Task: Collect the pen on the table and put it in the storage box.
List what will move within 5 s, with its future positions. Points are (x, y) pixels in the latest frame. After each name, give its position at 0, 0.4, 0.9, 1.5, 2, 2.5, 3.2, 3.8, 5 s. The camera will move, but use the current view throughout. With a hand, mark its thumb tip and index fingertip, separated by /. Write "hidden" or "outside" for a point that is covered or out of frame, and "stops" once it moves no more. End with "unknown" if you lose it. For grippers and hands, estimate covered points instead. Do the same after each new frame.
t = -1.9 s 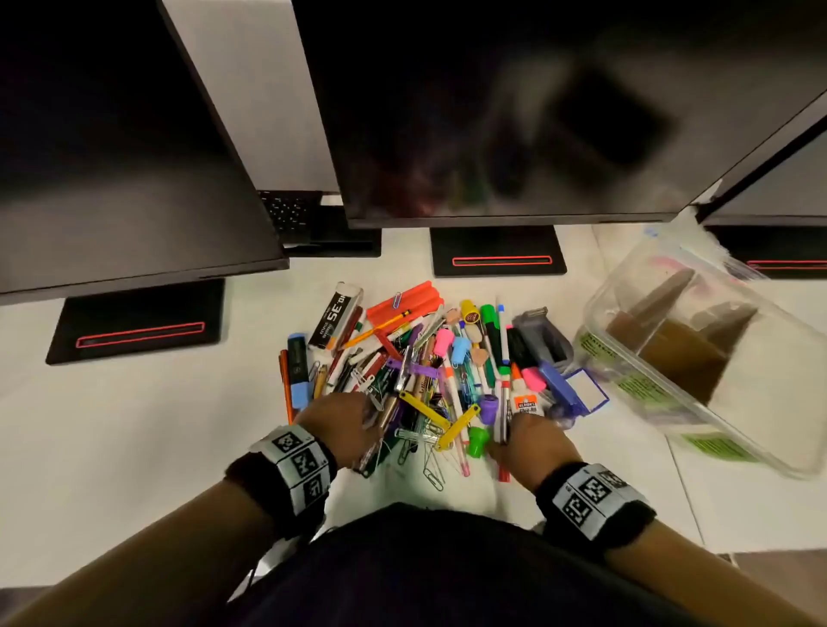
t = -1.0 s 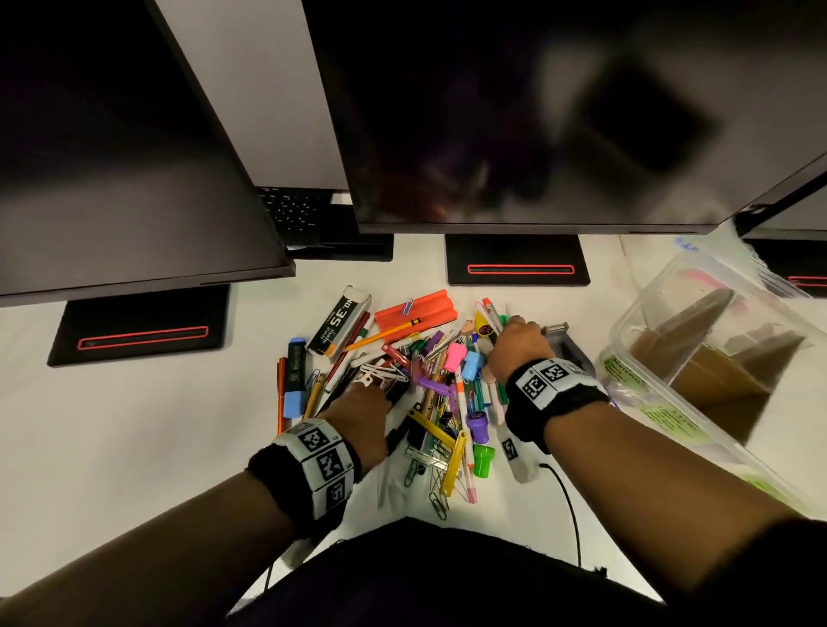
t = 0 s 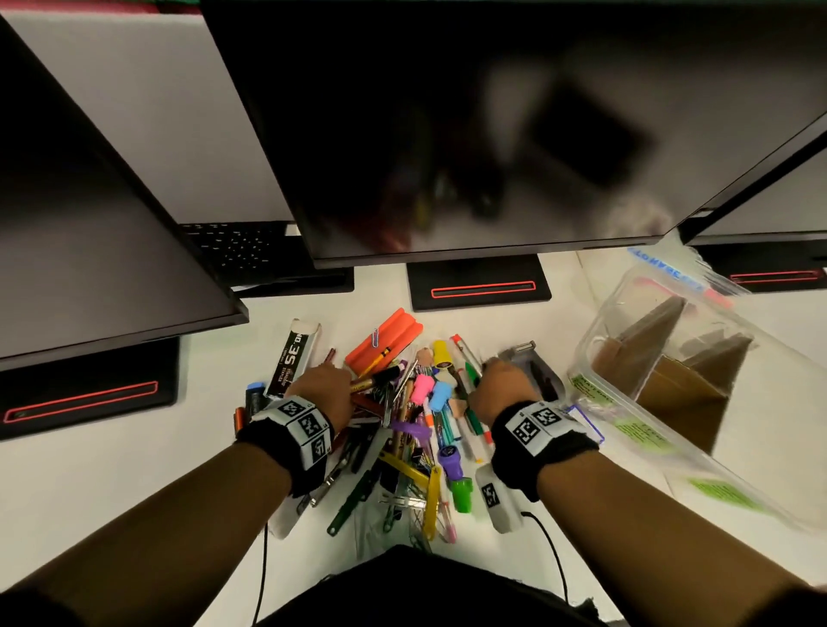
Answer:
bunch of pens with green marker: (469, 365) (461, 376) (608, 324) (589, 358) (575, 343) (575, 343) (575, 343) (575, 343) hidden
yellow pencil and black-gold pen bunch: (370, 375) (362, 373) (414, 331) (547, 315) (592, 322) (613, 352) (587, 345) stops
bunch of pens with pink highlighter: (516, 409) (516, 409) (516, 409) (516, 409) (516, 409) (516, 409) (516, 409) (459, 381) (467, 386)
clear storage box with cardboard dividers: (698, 385) (698, 385) (698, 385) (698, 385) (705, 381) (689, 376) (682, 371) (670, 373) (670, 373)
left hand: (343, 396)/(345, 378) (353, 393)/(340, 386) (410, 361)/(418, 370) (576, 356)/(576, 345) (631, 360)/(630, 348) (641, 357)/(612, 314) (499, 352)/(510, 344) (316, 424)/(321, 404) (305, 423)/(303, 397)
right hand: (480, 385)/(491, 371) (465, 396)/(476, 386) (593, 320)/(593, 325) (642, 323)/(637, 319) (670, 407)/(654, 396) (646, 430)/(625, 415) (624, 407)/(620, 405) (470, 402)/(462, 376) (456, 403)/(468, 397)

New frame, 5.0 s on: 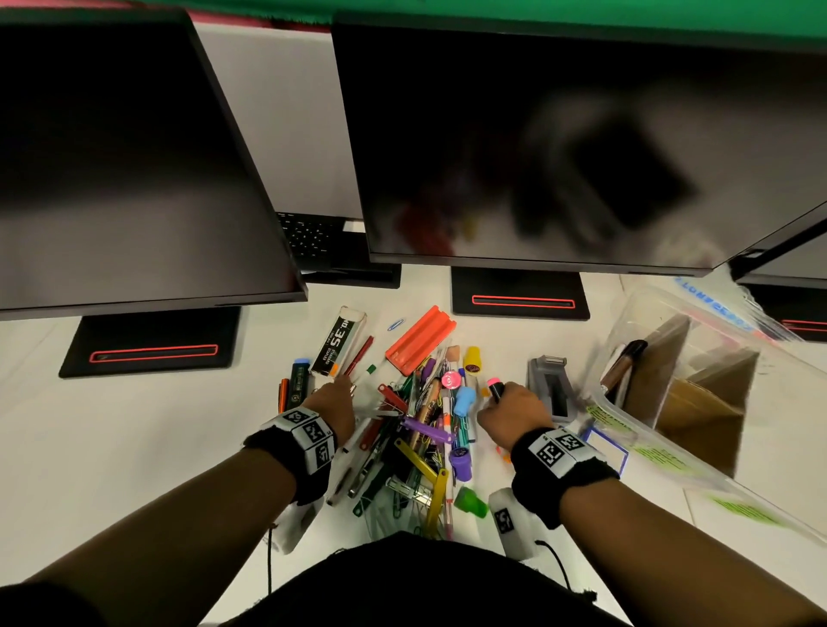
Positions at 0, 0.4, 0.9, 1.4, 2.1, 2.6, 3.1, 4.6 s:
bunch of pens with pink highlighter: (498, 390) (507, 395) (511, 403) (513, 407) (484, 398) (463, 398) (468, 394) (535, 379)
bunch of pencils and pens with blue highlighter: (300, 381) (342, 366) (364, 364) (356, 374) (347, 416) (349, 417) (322, 401) (354, 367)
left hand: (342, 402)/(341, 379) (358, 368)/(343, 375) (355, 376)/(363, 353) (363, 390)/(353, 386) (363, 421)/(352, 417) (365, 429)/(353, 423) (324, 412)/(323, 412) (384, 363)/(353, 380)
right hand: (486, 405)/(498, 401) (497, 423)/(511, 387) (505, 420)/(501, 411) (498, 413)/(495, 418) (463, 420)/(480, 409) (450, 423)/(468, 405) (459, 418)/(473, 399) (531, 386)/(536, 364)

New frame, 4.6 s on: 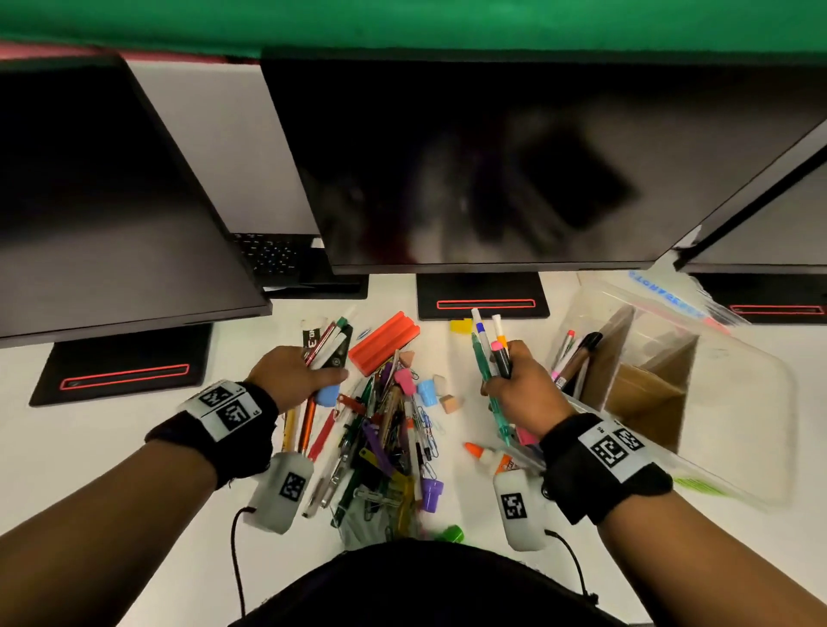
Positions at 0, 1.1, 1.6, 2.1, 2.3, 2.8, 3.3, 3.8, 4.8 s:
bunch of pens with pink highlighter: (495, 375) (568, 358) stops
bunch of pencils and pens with blue highlighter: (318, 374) (553, 337) (592, 337) (582, 353) (590, 350) (587, 356) stops
bunch of pink, white and green pens: hidden hidden hidden hidden hidden hidden hidden (416, 438) (424, 401)
bunch of gold and purple pens: hidden hidden hidden hidden hidden hidden hidden (377, 400) (376, 379)
clear storage box with cardboard dividers: (665, 385) (665, 385) (661, 389) (651, 383) (652, 384) (649, 383) (658, 376) (658, 388) (658, 388)
left hand: (348, 369)/(317, 386) (587, 336)/(564, 351) (612, 342)/(586, 337) (582, 366)/(569, 361) (601, 381)/(581, 383) (603, 363)/(593, 341) (481, 346)/(490, 341) (363, 415)/(363, 412) (381, 404)/(371, 411)
right hand: (487, 380)/(490, 359) (641, 380)/(628, 364) (637, 447)/(619, 431) (638, 442)/(627, 439) (638, 445)/(626, 442) (637, 442)/(628, 437) (607, 413)/(606, 399) (431, 439)/(426, 440) (428, 411)/(435, 407)

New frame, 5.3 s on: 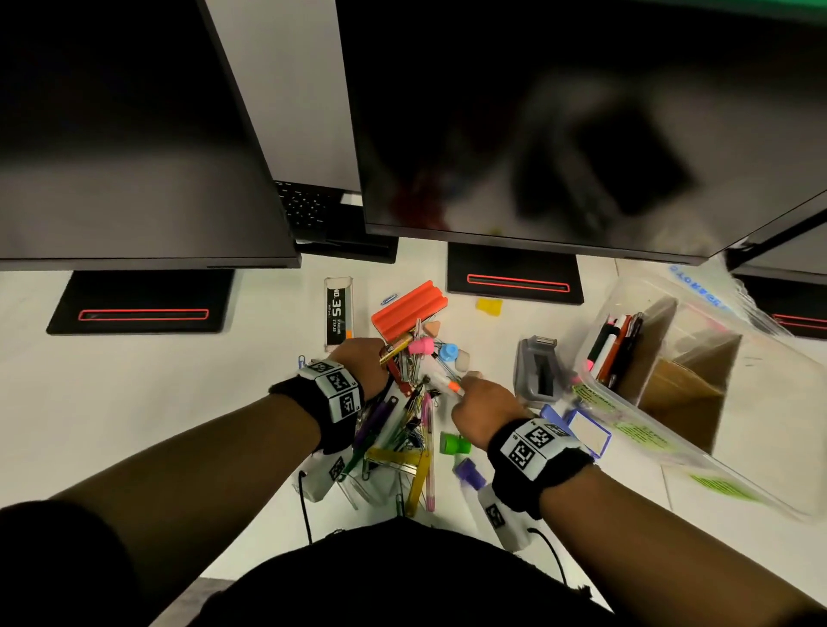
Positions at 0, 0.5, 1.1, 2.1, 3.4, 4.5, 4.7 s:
bunch of pink, white and green pens: (450, 380) (433, 400) (434, 379) (393, 381) (480, 349) (468, 383) (465, 382)
bunch of gold and purple pens: (392, 352) (366, 386) (364, 385) (341, 381) (311, 348) (428, 370) (422, 367)
left hand: (379, 361)/(378, 367) (368, 411)/(354, 402) (361, 403)/(353, 397) (332, 407)/(324, 389) (310, 358)/(304, 367) (418, 379)/(408, 370) (412, 377)/(400, 367)
right hand: (460, 398)/(462, 389) (433, 422)/(446, 411) (437, 396)/(434, 385) (412, 389)/(401, 377) (462, 342)/(472, 352) (485, 386)/(474, 369) (481, 388)/(472, 373)

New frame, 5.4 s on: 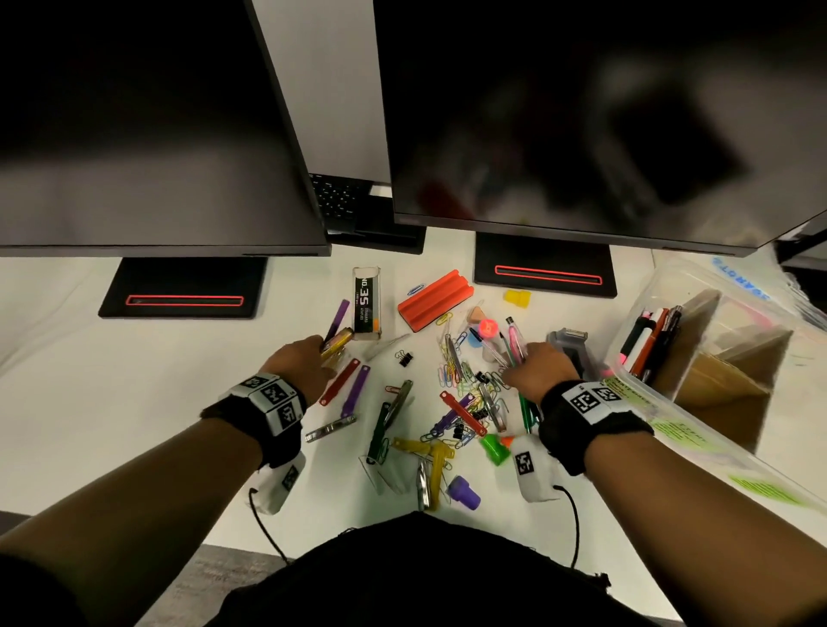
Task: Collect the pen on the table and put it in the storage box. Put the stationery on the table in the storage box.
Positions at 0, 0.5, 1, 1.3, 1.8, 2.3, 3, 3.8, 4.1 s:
bunch of pink, white and green pens: (519, 362) (552, 369) (595, 370) (684, 335) (655, 341) stops
bunch of gold and purple pens: (332, 344) (329, 359) (397, 339) (421, 339) (497, 324) (673, 300) (677, 337) stops
clear storage box with cardboard dividers: (721, 385) (721, 385) (721, 385) (721, 385) (721, 385) (716, 381) (734, 385) (765, 389) (765, 389)
left hand: (335, 365)/(324, 355) (329, 381)/(315, 378) (403, 357)/(387, 371) (429, 357)/(410, 365) (506, 347)/(496, 363) (684, 338)/(677, 336) (693, 312)/(691, 300) (398, 343)/(402, 329) (362, 336)/(374, 302)
right hand: (505, 376)/(517, 373) (524, 362)/(539, 374) (569, 366)/(567, 365) (666, 320)/(665, 326) (669, 320)/(667, 321) (682, 444)/(676, 424) (702, 440)/(684, 446) (535, 390)/(536, 371) (524, 381)/(564, 348)

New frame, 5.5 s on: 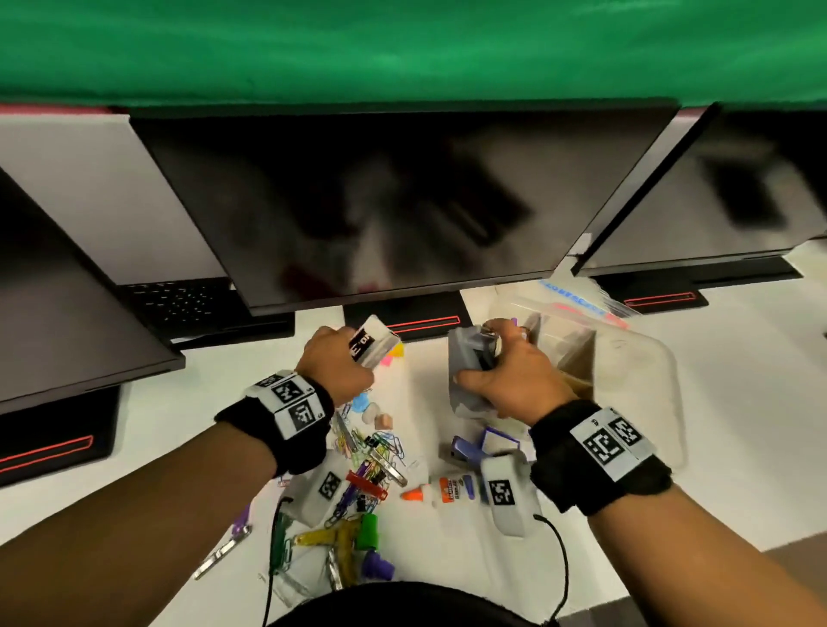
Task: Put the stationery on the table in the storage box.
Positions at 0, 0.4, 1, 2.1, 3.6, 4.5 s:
grey tape dispenser: (472, 367) (634, 374) (606, 427) stops
black and white staple box: (371, 341) (508, 400) (516, 410) (642, 348) (611, 367) (611, 367)
orange ridged plastic piece: (313, 377) (313, 377) (313, 377) (313, 377) (404, 354) (622, 393)
clear storage box with cardboard dividers: (588, 375) (588, 375) (588, 375) (578, 385) (580, 380) (571, 384)
left hand: (369, 374)/(356, 348) (504, 431)/(513, 383) (517, 439)/(513, 388) (502, 420)/(511, 406) (391, 384)/(387, 331) (496, 403)/(495, 395)
right hand: (456, 372)/(477, 328) (620, 370)/(646, 339) (594, 411)/(611, 419) (663, 331)/(664, 309) (508, 369)/(513, 371) (627, 404)/(633, 392)

